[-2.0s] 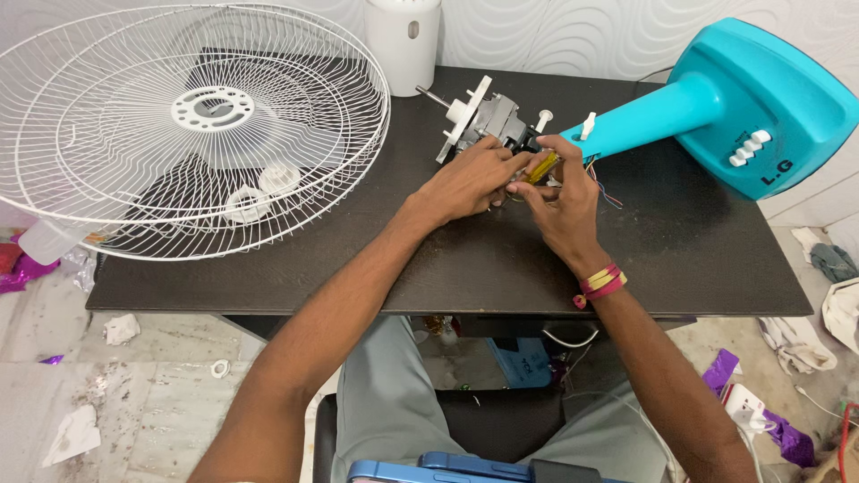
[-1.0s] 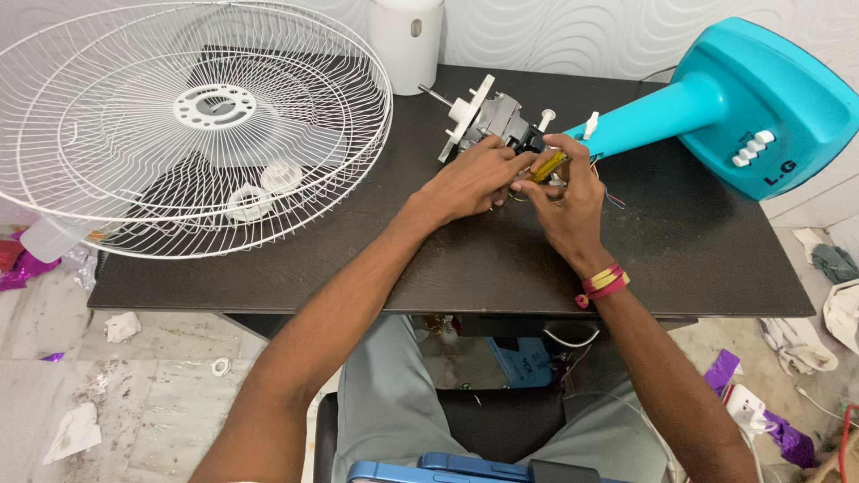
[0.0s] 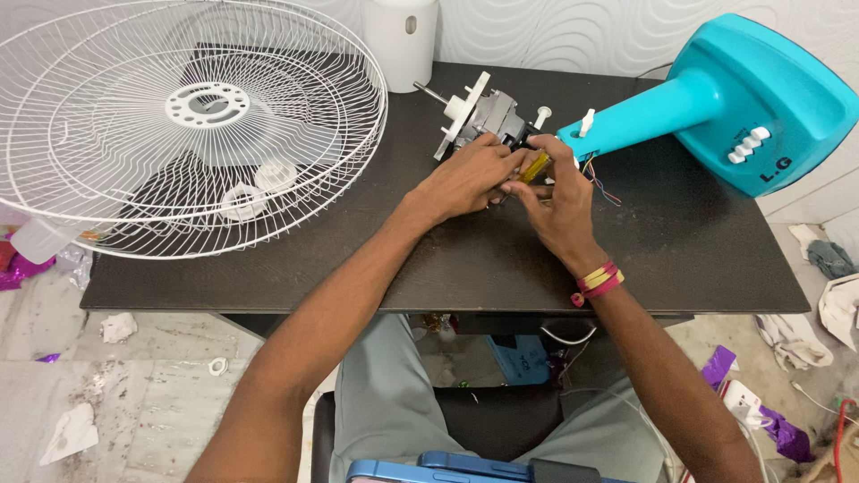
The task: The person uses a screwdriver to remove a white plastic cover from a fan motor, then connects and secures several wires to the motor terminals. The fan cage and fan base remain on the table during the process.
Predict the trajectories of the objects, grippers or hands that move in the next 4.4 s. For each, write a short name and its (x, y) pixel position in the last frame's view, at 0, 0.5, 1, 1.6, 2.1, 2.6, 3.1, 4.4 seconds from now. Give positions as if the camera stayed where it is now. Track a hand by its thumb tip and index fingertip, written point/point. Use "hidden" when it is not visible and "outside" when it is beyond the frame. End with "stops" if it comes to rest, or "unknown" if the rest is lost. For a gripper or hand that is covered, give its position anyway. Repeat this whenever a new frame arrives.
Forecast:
yellow-handled screwdriver: (533, 168) (520, 175) (513, 182) (532, 178) (548, 174) (519, 207) stops
thin motor wires: hidden hidden hidden hidden (505, 187) (505, 187) (513, 185) (523, 174)
left hand: (498, 198)/(514, 165) (498, 197)/(504, 175) (484, 194)/(494, 186) (493, 192)/(504, 170) (487, 180)/(508, 171) (500, 172)/(510, 152) (507, 169)/(512, 144) (517, 170)/(515, 168)
right hand: (501, 186)/(533, 138) (498, 190)/(516, 151) (494, 194)/(505, 158) (497, 203)/(497, 184) (531, 174)/(549, 156) (526, 207)/(512, 205) (523, 177)/(523, 173) (532, 167)/(533, 160)

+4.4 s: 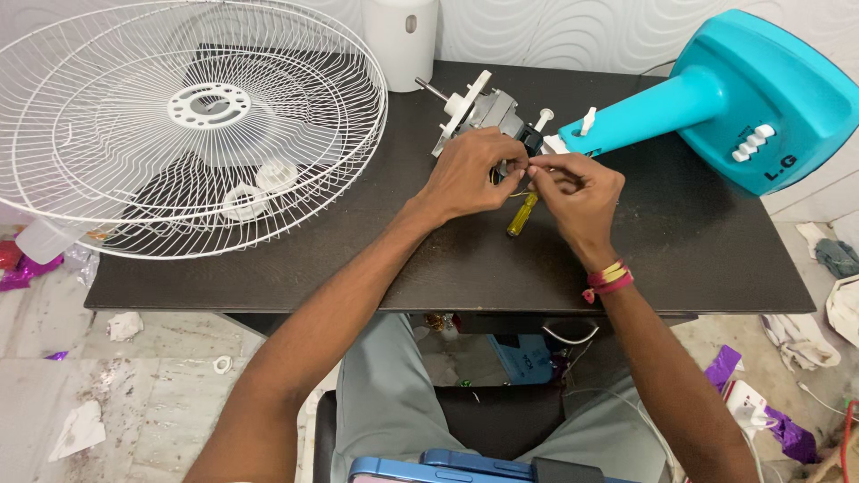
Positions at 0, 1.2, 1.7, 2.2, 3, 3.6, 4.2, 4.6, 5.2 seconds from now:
left hand: (519, 170)/(518, 168) (524, 168)/(513, 159) (525, 163)/(529, 155) (527, 170)/(527, 162) (530, 180)/(517, 177) (539, 183)/(519, 182) (530, 168)/(527, 166) (527, 166)/(522, 162) (532, 177)/(536, 164)
right hand: (535, 167)/(536, 160) (533, 164)/(535, 164) (546, 160)/(545, 153) (541, 165)/(543, 162) (538, 168)/(536, 168) (537, 169)/(530, 170) (537, 171)/(542, 156) (534, 167)/(537, 162) (542, 164)/(538, 179)

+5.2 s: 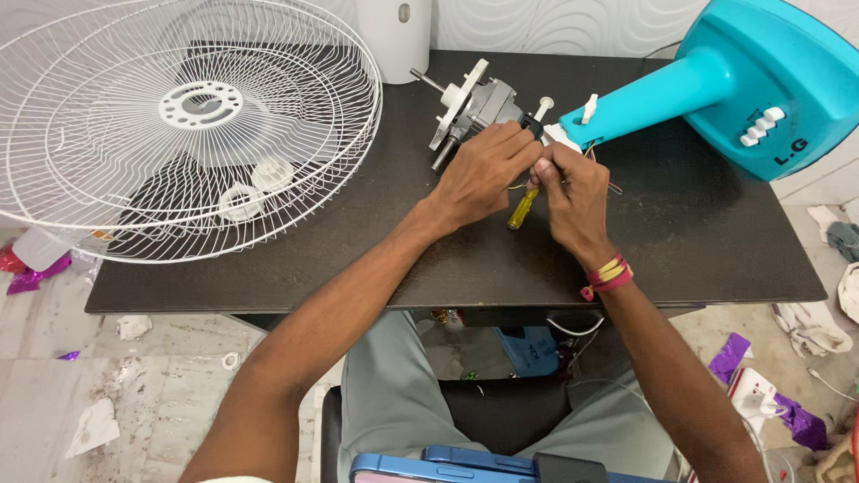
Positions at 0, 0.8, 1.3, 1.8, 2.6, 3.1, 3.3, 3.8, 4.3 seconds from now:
left hand: (529, 170)/(533, 157) (518, 153)/(518, 150) (532, 173)/(524, 158) (517, 164)/(527, 157) (517, 161)/(527, 153) (519, 161)/(522, 155) (519, 165)/(517, 165) (515, 166)/(518, 168) (514, 163)/(516, 161)
right hand: (539, 156)/(536, 172) (535, 157)/(543, 147) (539, 161)/(531, 168) (543, 161)/(536, 179) (531, 167)/(534, 160) (529, 162)/(528, 156) (528, 168)/(526, 162) (529, 170)/(531, 169) (520, 170)/(526, 154)

